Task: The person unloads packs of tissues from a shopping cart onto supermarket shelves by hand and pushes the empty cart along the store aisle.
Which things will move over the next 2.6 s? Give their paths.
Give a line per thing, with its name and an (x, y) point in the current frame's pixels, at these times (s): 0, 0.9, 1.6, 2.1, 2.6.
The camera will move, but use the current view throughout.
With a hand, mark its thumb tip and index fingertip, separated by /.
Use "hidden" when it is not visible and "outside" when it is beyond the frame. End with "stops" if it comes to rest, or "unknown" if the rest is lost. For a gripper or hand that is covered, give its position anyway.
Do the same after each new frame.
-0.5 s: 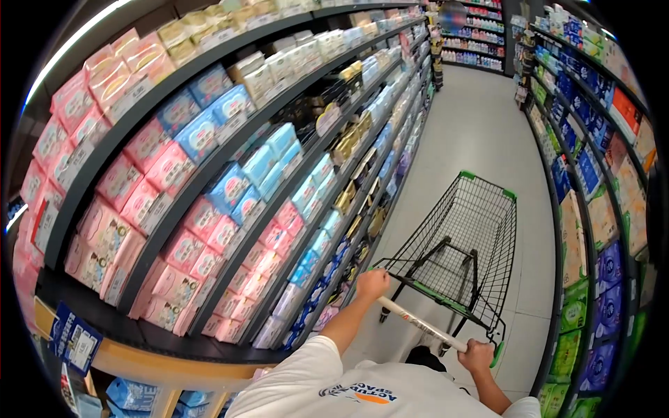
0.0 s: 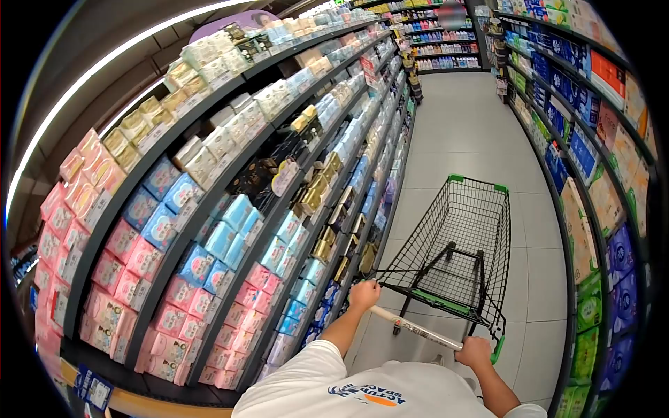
black wire shopping cart with green corners: (452, 258) (470, 195) (498, 161) (515, 153) (528, 152)
left hand: (378, 285)/(374, 287) (420, 216)/(418, 221) (456, 182)/(454, 186) (476, 170)/(473, 173) (495, 162)/(491, 165)
right hand: (460, 352)/(466, 348) (504, 255)/(509, 251) (548, 139)/(543, 136) (612, 99)/(613, 106) (628, 112)/(628, 112)

